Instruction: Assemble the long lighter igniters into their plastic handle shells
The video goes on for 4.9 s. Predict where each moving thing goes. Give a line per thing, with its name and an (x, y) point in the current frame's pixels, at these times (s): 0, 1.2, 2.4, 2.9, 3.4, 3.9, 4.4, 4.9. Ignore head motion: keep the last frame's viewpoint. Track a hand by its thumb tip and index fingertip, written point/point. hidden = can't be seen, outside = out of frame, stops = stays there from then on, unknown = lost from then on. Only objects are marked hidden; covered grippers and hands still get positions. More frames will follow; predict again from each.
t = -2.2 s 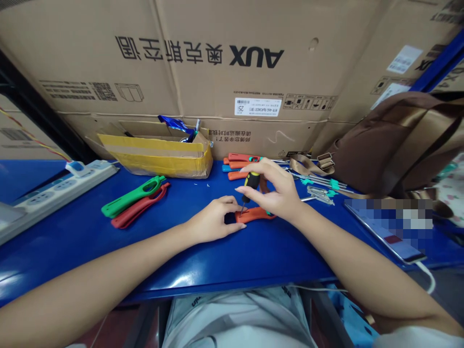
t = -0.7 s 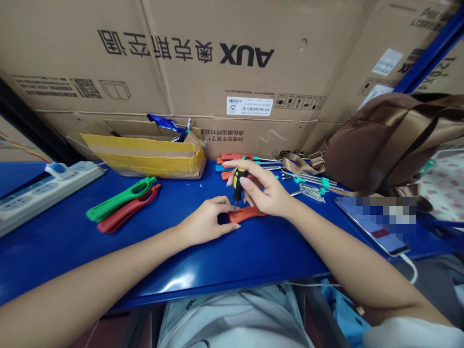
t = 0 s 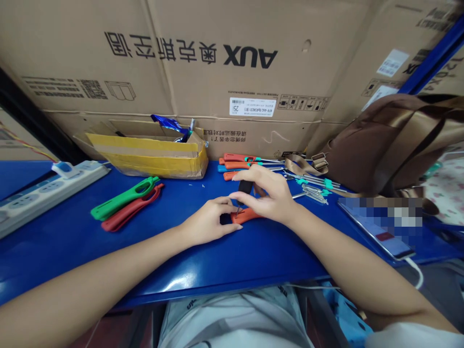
black and yellow screwdriver: (244, 189) (238, 190) (241, 190) (241, 193) (238, 190) (256, 180) (294, 159) (297, 161)
orange long lighter: (247, 216) (247, 216) (247, 216) (246, 218) (245, 221) (245, 221) (254, 215) (248, 154)
left hand: (240, 227)/(243, 215) (241, 227)/(243, 216) (241, 229)/(242, 215) (241, 229)/(242, 217) (239, 228)/(242, 220) (228, 229)/(234, 220) (252, 222)/(258, 216) (249, 156)/(250, 153)
right hand: (233, 195)/(230, 182) (240, 191)/(223, 175) (239, 193)/(227, 177) (235, 200)/(228, 184) (236, 200)/(226, 186) (243, 194)/(237, 178) (299, 146)/(302, 148) (298, 152)/(300, 154)

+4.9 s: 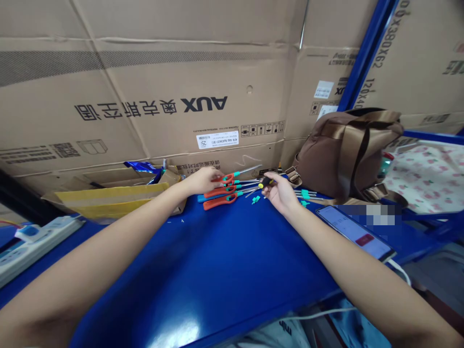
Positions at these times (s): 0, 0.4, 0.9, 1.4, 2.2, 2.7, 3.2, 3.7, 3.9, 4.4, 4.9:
black and yellow screwdriver: (263, 184) (258, 191) (255, 188) (256, 173) (233, 206) (236, 202) (228, 205) (237, 203) stops
red handle shell half: (97, 267) (97, 267) (97, 267) (97, 267) (97, 267) (96, 268) (103, 269) (196, 263) (200, 260) (209, 250) (213, 247)
green handle shell half: (78, 262) (78, 262) (78, 262) (78, 262) (81, 264) (82, 265) (93, 264) (102, 264) stops
left hand: (223, 184)/(225, 180) (229, 188)/(229, 182) (224, 187)/(226, 172) (171, 228)/(175, 225) (140, 234)/(133, 232) (135, 243)/(129, 238) (140, 250)/(133, 256) (207, 275)/(217, 248) (201, 269)/(209, 245) (210, 257)/(215, 242) (210, 255)/(214, 235)
right hand: (265, 174)/(267, 175) (259, 179)/(261, 180) (252, 183)/(265, 184) (259, 173)/(266, 175) (238, 207)/(235, 205) (244, 203)/(240, 202) (237, 206)/(234, 207) (223, 252)/(216, 236) (226, 257)/(222, 240) (229, 259)/(226, 244) (230, 258)/(232, 241)

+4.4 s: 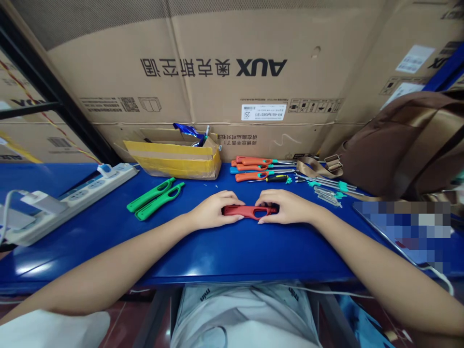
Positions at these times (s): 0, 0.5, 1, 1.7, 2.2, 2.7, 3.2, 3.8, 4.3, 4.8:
red handle shell half: (246, 211) (249, 209) (249, 206) (249, 206) (254, 203) (252, 201) (250, 196) (253, 192) (256, 189) (256, 189)
left hand: (243, 218)/(246, 207) (242, 217)/(246, 202) (239, 215)/(245, 198) (242, 224)/(247, 204) (242, 212)/(247, 201) (240, 210)/(247, 202) (241, 214)/(251, 200) (240, 210)/(249, 195) (241, 224)/(250, 204) (240, 222)/(248, 207)
right hand: (259, 224)/(257, 211) (260, 223)/(262, 210) (262, 218)/(262, 205) (269, 214)/(267, 211) (266, 219)/(264, 220) (263, 212)/(259, 208) (263, 208)/(259, 202) (274, 188)/(269, 184) (328, 181)/(325, 181) (320, 183)/(320, 180)

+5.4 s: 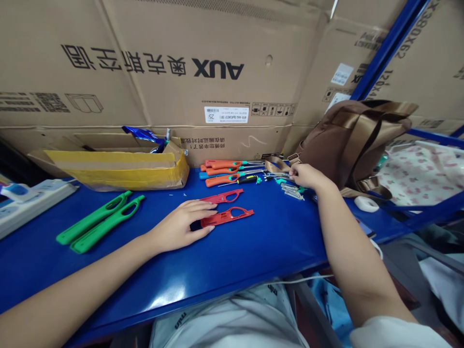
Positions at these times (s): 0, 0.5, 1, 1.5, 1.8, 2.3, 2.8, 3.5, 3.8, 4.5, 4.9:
metal igniter rod with wires: hidden hidden (271, 173) (245, 182) (240, 193) (235, 199) (241, 191) (241, 203) (241, 209) stops
left hand: (212, 228)/(219, 215) (210, 227)/(218, 215) (202, 227)/(213, 217) (199, 227)/(207, 217) (207, 215)/(210, 200) (214, 216)/(218, 200) (218, 204)/(223, 197) (215, 205)/(220, 202) (216, 210)/(222, 207) (212, 213)/(220, 209) (213, 218)/(221, 210)
right hand: (287, 178)/(287, 174) (290, 167)/(287, 166) (273, 167)/(271, 167) (250, 187)/(249, 187) (244, 195)/(243, 196) (238, 200)/(237, 202) (245, 192)/(243, 195) (242, 203)/(243, 207) (243, 209)/(242, 212) stops

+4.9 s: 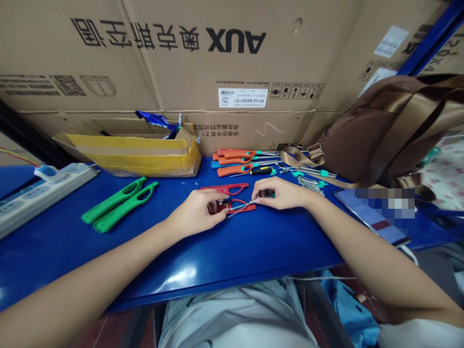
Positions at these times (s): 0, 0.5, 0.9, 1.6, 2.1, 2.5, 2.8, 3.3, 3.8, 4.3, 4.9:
red handle shell half: (233, 207) (231, 205) (230, 205) (229, 206) (229, 206) (229, 209) (229, 209) (228, 209) (229, 209) (224, 208) (225, 209)
metal igniter rod with wires: (254, 201) (253, 201) (252, 202) (251, 203) (251, 206) (252, 210) (251, 209) (251, 209) (252, 210) (239, 212) (246, 211)
right hand: (255, 202)/(254, 204) (256, 202)/(254, 204) (254, 203)/(252, 204) (252, 204)/(251, 205) (251, 206)/(254, 208) (252, 209)/(257, 210) (252, 207)/(256, 210) (252, 208)/(256, 209) (251, 208)/(256, 209) (245, 214)/(243, 214) (246, 208)/(251, 204)

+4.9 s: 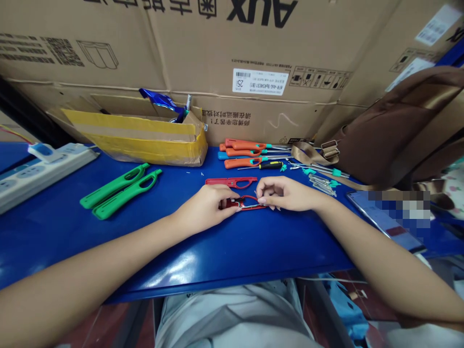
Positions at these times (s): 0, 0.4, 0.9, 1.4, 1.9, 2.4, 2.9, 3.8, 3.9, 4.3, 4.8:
metal igniter rod with wires: (257, 207) (258, 206) (261, 207) (251, 208) (250, 207) (278, 202) stops
small teal trigger piece: hidden hidden hidden hidden hidden hidden hidden (263, 173) (264, 180) (268, 180) (253, 196)
left hand: (240, 208)/(243, 202) (239, 206)/(244, 199) (238, 209)/(247, 198) (239, 210)/(245, 195) (239, 210)/(244, 193) (240, 208)/(245, 194) (236, 209)/(247, 195) (242, 205)/(249, 204) (242, 205)/(248, 206) (242, 203)/(247, 197) (247, 199)/(247, 198)
right hand: (257, 204)/(261, 199) (260, 208)/(261, 202) (251, 195)/(249, 195) (248, 203)/(240, 202) (250, 202)/(239, 204) (269, 178)/(262, 178) (312, 175)/(307, 168) (267, 175)/(262, 177) (264, 177)/(259, 182) (266, 174)/(260, 180) (247, 190)/(249, 192)

